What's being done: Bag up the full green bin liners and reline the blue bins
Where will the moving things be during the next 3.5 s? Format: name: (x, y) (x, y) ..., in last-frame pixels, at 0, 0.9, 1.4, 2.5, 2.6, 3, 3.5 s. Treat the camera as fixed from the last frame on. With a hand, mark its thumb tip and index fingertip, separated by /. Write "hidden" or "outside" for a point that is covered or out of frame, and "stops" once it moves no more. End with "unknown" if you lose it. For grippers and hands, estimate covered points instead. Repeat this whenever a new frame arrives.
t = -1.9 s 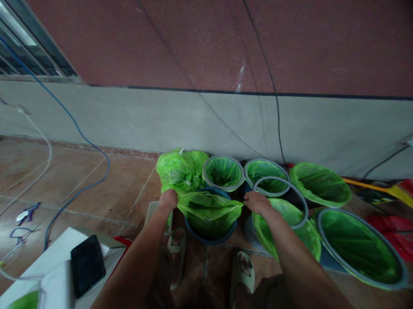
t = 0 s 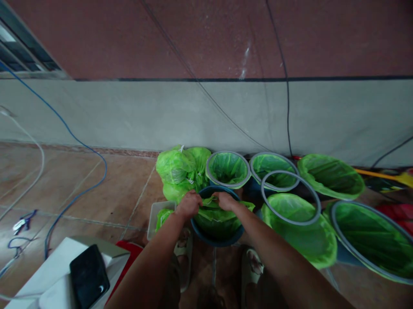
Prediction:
used green drawstring bin liner: (217, 220) (217, 216) (217, 217) (218, 217) (218, 218) (217, 217) (215, 209)
left hand: (197, 205)/(202, 209) (213, 190)/(211, 193) (206, 198)/(211, 195) (206, 197)/(211, 193) (206, 197)/(211, 193) (210, 199)/(214, 190) (210, 189)/(211, 192)
right hand: (217, 201)/(210, 198) (217, 197)/(215, 192) (215, 197)/(212, 190) (216, 199)/(216, 201) (217, 199)/(218, 202) (215, 193)/(215, 195) (217, 222)/(214, 221)

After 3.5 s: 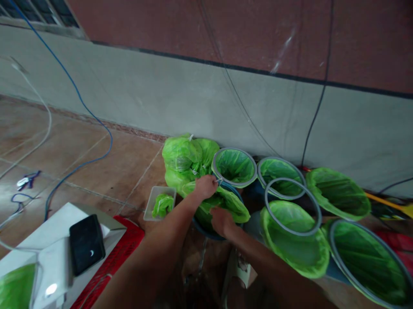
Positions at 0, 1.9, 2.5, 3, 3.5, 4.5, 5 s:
used green drawstring bin liner: (216, 203) (217, 213) (225, 209) (228, 212) (225, 211) (224, 215) (222, 209)
left hand: (216, 183)/(216, 186) (218, 183)/(217, 187) (242, 172)/(244, 168) (240, 188)/(242, 195) (235, 187)/(236, 192) (239, 202)/(238, 209) (230, 188)/(231, 194)

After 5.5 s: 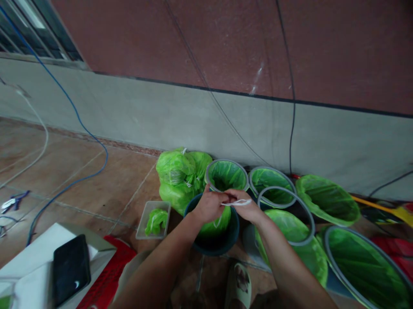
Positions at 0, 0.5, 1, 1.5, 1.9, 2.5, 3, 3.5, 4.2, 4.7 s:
left hand: (222, 204)/(227, 207) (225, 197)/(228, 198) (223, 194)/(226, 197) (212, 197)/(213, 202) (220, 189)/(219, 196) (226, 204)/(226, 207) (228, 198)/(227, 201) (223, 199)/(222, 199) (218, 197)/(227, 196) (227, 193)/(225, 193)
right hand: (227, 202)/(221, 201) (226, 199)/(221, 194) (224, 195)/(224, 198) (234, 199)/(232, 204) (227, 187)/(229, 196) (232, 184)/(228, 186) (229, 202)/(223, 203) (225, 201)/(228, 209) (226, 199)/(225, 205) (223, 192)/(229, 202)

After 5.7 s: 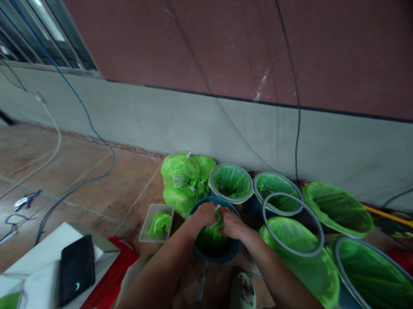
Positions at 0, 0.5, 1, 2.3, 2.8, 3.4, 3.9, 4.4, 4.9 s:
used green drawstring bin liner: (215, 233) (221, 227) (220, 237) (187, 155) stops
fresh green bin liner: (159, 225) (159, 225) (159, 225) (159, 225) (163, 220) (169, 211) (211, 226) (228, 231) outside
left hand: (215, 219)/(217, 211) (226, 216)/(224, 207) unknown
right hand: (220, 230)/(216, 210) (224, 200)/(222, 194) (211, 224)/(207, 213) unknown

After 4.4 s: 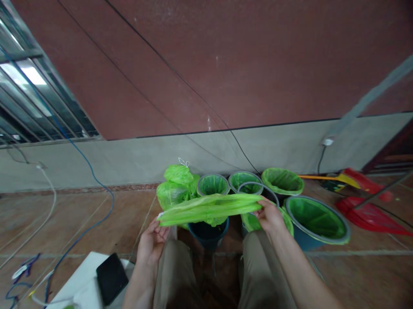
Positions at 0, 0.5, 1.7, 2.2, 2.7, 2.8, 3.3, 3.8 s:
fresh green bin liner: (210, 209) (199, 240) (215, 247) (212, 228) (213, 232) (213, 230) (209, 237) (213, 222)
left hand: (162, 223)/(160, 218) (179, 223)/(180, 226) (198, 209)/(199, 210) (200, 214)/(204, 218) (204, 209)/(209, 207) (198, 211)/(204, 208) (197, 213)/(202, 212) (187, 211)/(190, 209)
right hand: (256, 202)/(258, 199) (204, 234)/(197, 218) (221, 215)/(216, 200) (231, 205)/(225, 207) (221, 203)/(212, 200) (225, 201)/(217, 197) (219, 210)/(216, 195) (243, 195)/(238, 194)

